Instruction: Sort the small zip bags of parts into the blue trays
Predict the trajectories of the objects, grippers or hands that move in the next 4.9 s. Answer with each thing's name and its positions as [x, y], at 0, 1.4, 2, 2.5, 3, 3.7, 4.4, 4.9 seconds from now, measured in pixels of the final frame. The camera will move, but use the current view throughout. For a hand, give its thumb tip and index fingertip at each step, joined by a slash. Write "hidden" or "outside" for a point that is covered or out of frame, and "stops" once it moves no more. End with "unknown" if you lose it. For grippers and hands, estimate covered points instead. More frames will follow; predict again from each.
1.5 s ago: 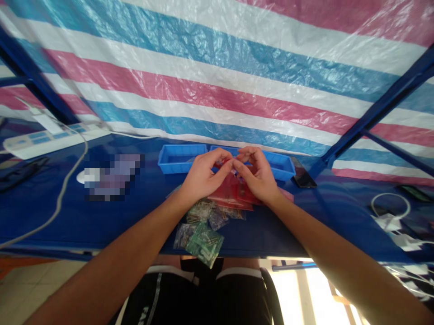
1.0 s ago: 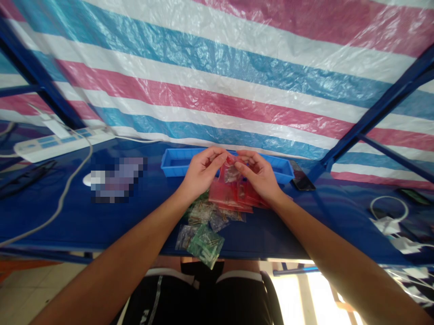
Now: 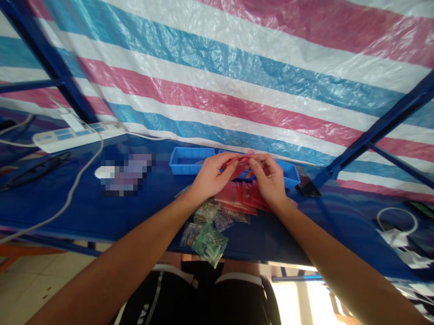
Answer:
pink zip bag of small parts: [243, 163] [243, 173] [251, 155] [240, 156] [239, 162] [245, 165] [236, 153] [236, 161]
left hand: [240, 164]/[244, 158] [256, 186]/[255, 167] [242, 164]/[241, 149] [236, 158]/[239, 151] [230, 157]/[237, 152] [249, 175]/[250, 159] [228, 162]/[233, 147] [229, 162]/[228, 141]
right hand: [252, 161]/[250, 159] [245, 166]/[246, 170] [256, 156]/[257, 161] [240, 173]/[238, 161] [247, 165]/[256, 149] [247, 167]/[252, 162] [240, 171]/[243, 150] [245, 164]/[248, 157]

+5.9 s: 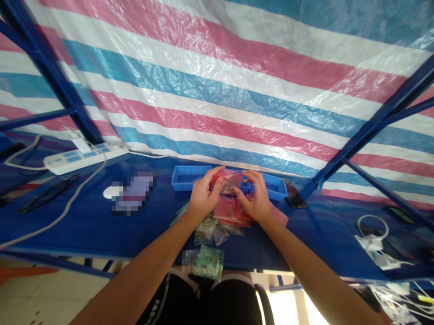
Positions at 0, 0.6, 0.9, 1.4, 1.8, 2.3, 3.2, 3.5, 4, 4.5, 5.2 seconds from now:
pink zip bag of small parts: [229, 183] [235, 181] [234, 180] [214, 171] [207, 169] [201, 171] [194, 172] stops
pink zip bag of metal parts: hidden hidden hidden [228, 206] [228, 206] [228, 206] [225, 208] [228, 182] [233, 179] [239, 175] [235, 177]
left hand: [222, 180]/[224, 168] [228, 183]/[220, 160] [226, 182]/[231, 178] [212, 173]/[209, 169] [204, 174]/[203, 171] [194, 171]/[192, 170] [206, 184]/[209, 182] [221, 187]/[222, 165] [227, 177]/[228, 162] [227, 198]/[233, 175] [217, 183]/[235, 172]
right hand: [237, 190]/[241, 174] [243, 182]/[246, 173] [243, 184]/[247, 170] [249, 181]/[247, 175] [245, 186]/[240, 182] [244, 186]/[239, 183] [217, 210]/[212, 207] [232, 177]/[225, 180] [236, 176]/[234, 175] [242, 172]/[244, 176] [240, 175]/[239, 176]

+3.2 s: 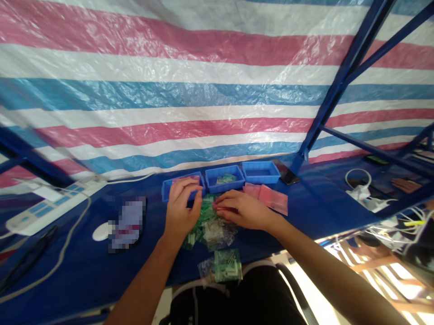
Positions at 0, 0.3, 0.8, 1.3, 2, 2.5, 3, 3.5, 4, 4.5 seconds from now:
pink zip bag of metal parts: [227, 209] [221, 184] [225, 179] [230, 173] [227, 177] [228, 173] [222, 177] [225, 177] [219, 181] [223, 183]
left hand: [200, 193]/[203, 190] [216, 191]/[210, 169] [219, 179]/[216, 163] [226, 199]/[224, 175] [211, 187]/[225, 172] [227, 199]/[225, 176] [215, 184]/[208, 166] [224, 192]/[221, 175] [216, 187]/[213, 172] [224, 193]/[223, 178]
right hand: [219, 214]/[213, 213] [223, 178]/[218, 183] [227, 175]/[225, 175] [232, 170]/[235, 173] [231, 174]/[230, 174] [229, 177]/[225, 173] [229, 174]/[234, 160] [228, 175]/[232, 178] [225, 180]/[227, 172] [227, 179]/[225, 182]

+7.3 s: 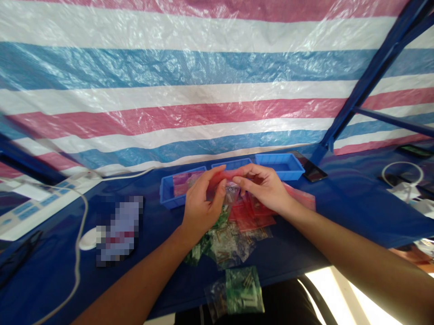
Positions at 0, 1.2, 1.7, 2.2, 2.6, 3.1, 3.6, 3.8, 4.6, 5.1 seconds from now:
pink zip bag of metal parts: [228, 185] [229, 184] [233, 189] [234, 193] [234, 194] [235, 194] [234, 193] [234, 193] [241, 187] [241, 188]
left hand: [226, 184]/[224, 168] [228, 188]/[231, 180] [227, 189]/[231, 182] [229, 189]/[234, 184] [229, 190]/[233, 185] [229, 189]/[233, 185] [228, 188]/[230, 181] [226, 186]/[227, 179] [248, 211]/[249, 182] [232, 200]/[250, 188]
right hand: [234, 181]/[235, 176] [237, 180]/[236, 170] [235, 183]/[233, 174] [233, 185]/[232, 180] [232, 186]/[226, 180] [233, 185]/[232, 183] [234, 184]/[239, 179] [233, 187]/[232, 177] [243, 173]/[248, 173] [243, 172]/[247, 174]

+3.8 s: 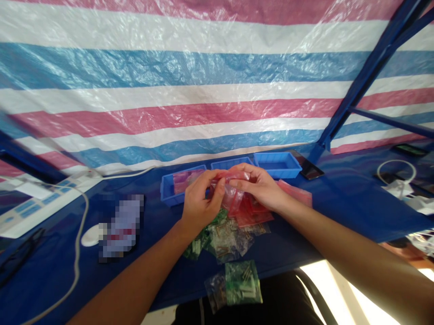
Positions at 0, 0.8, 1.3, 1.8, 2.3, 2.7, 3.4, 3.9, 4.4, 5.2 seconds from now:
pink zip bag of metal parts: [233, 190] [239, 184] [240, 184] [240, 185] [237, 188] [231, 176] [226, 180] [228, 180] [229, 186] [238, 183]
left hand: [225, 183]/[226, 176] [246, 207]/[247, 179] [231, 197]/[248, 185] [231, 199]/[250, 185] [232, 199]/[247, 186] [232, 186]/[235, 178] [235, 190]/[227, 169] [238, 195]/[228, 168] [238, 198]/[236, 172] [237, 197]/[244, 192]
right hand: [232, 184]/[231, 174] [241, 170]/[246, 171] [241, 169]/[245, 171] [241, 170]/[245, 173] [238, 171]/[241, 172] [240, 173]/[232, 171] [236, 176]/[233, 175] [237, 174]/[235, 178] [237, 176]/[236, 182] [237, 170]/[236, 170]

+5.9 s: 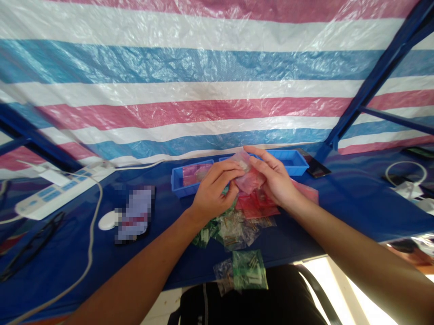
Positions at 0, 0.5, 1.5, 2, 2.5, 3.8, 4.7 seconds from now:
pink zip bag of metal parts: [245, 172] [247, 175] [241, 176] [233, 169] [248, 161] [246, 171] [244, 178]
left hand: [234, 181]/[247, 176] [239, 181]/[243, 175] [235, 178]/[238, 176] [230, 171]/[231, 172] [240, 181]/[239, 163] [244, 190]/[254, 177] [244, 188]/[253, 180]
right hand: [251, 160]/[246, 152] [256, 156]/[243, 166] [252, 168]/[240, 169] [239, 186]/[239, 171] [253, 156]/[256, 171] [248, 166]/[248, 177] [248, 164]/[256, 176]

